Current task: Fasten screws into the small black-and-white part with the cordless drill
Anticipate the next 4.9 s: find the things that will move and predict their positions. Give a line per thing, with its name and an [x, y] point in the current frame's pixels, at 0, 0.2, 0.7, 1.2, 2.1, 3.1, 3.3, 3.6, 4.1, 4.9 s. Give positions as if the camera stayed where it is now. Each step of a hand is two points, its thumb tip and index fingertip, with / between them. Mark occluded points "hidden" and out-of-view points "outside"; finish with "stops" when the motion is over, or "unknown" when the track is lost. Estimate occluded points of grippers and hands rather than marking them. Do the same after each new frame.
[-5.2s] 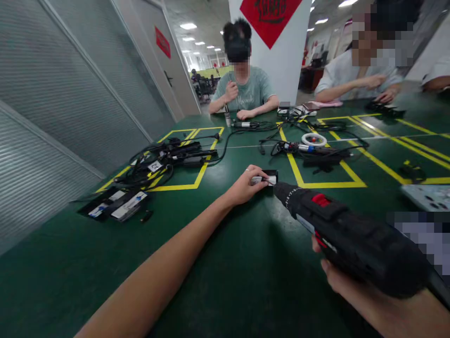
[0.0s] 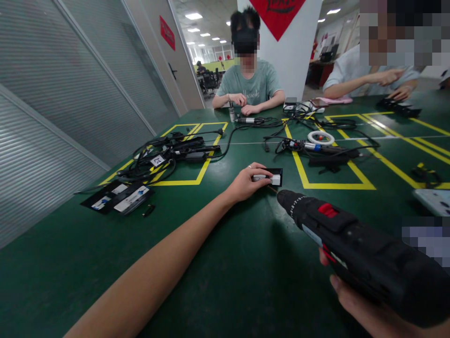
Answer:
right hand: [339, 284]/[337, 256] [341, 284]/[338, 254] [335, 276]/[327, 243] [335, 270]/[328, 253] [342, 279]/[341, 254] [336, 273]/[325, 257] [336, 274]/[329, 254] [336, 282]/[326, 260] [332, 268]/[326, 252] [342, 279]/[339, 254]

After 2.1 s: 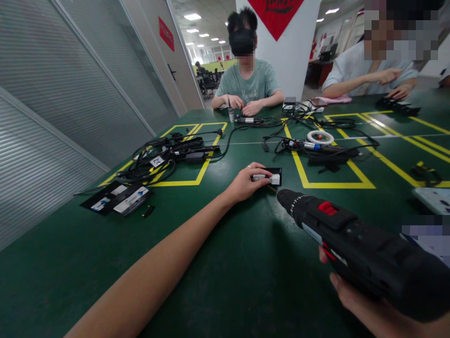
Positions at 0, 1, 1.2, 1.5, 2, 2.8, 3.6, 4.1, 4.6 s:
right hand: [342, 277]/[341, 253] [336, 271]/[326, 255] [337, 272]/[330, 253] [337, 280]/[326, 259] [332, 266]/[326, 251] [343, 278]/[340, 253] [333, 273]/[330, 247] [333, 272]/[330, 249] [333, 274]/[331, 241]

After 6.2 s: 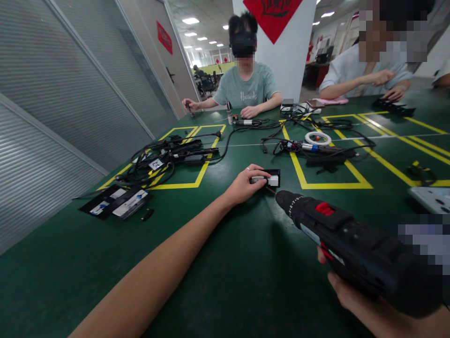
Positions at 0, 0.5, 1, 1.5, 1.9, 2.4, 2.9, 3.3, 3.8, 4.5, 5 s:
right hand: [332, 272]/[330, 245] [334, 273]/[328, 249] [338, 263]/[331, 249] [328, 263]/[320, 250] [328, 259]/[321, 247] [335, 269]/[330, 250] [342, 275]/[349, 261] [334, 265]/[328, 250] [333, 263]/[326, 250] [325, 265]/[318, 249] [341, 265]/[339, 254]

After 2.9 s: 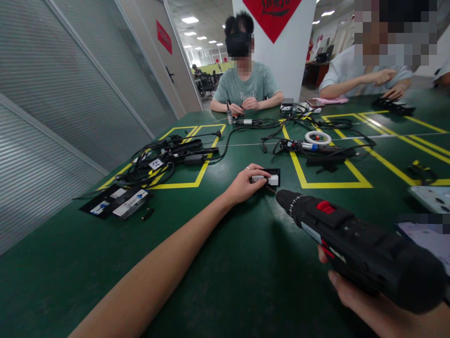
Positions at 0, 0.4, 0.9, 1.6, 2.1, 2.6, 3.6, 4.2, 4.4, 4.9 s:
right hand: [342, 273]/[349, 260] [335, 263]/[329, 249] [333, 261]/[326, 249] [326, 263]/[318, 248] [341, 263]/[339, 252] [328, 262]/[320, 247] [329, 261]/[320, 248] [328, 261]/[321, 246] stops

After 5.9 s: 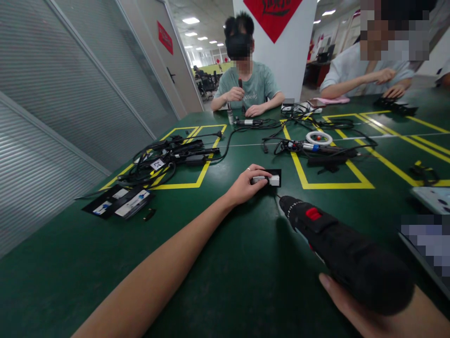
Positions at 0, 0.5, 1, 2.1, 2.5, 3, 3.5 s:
black and red cordless drill: [341, 249] [298, 261] [295, 268] stops
left hand: [267, 181]/[272, 177] [269, 191]/[271, 171] [267, 188]/[270, 177] [267, 190]/[269, 177] [267, 191]/[270, 178] [278, 204]/[282, 184] [269, 197]/[269, 175]
right hand: [325, 260]/[316, 226] [335, 295]/[307, 235] [330, 302]/[303, 249] [316, 274]/[306, 239] [315, 277]/[306, 241] [317, 222]/[320, 191] [277, 168]/[275, 162]

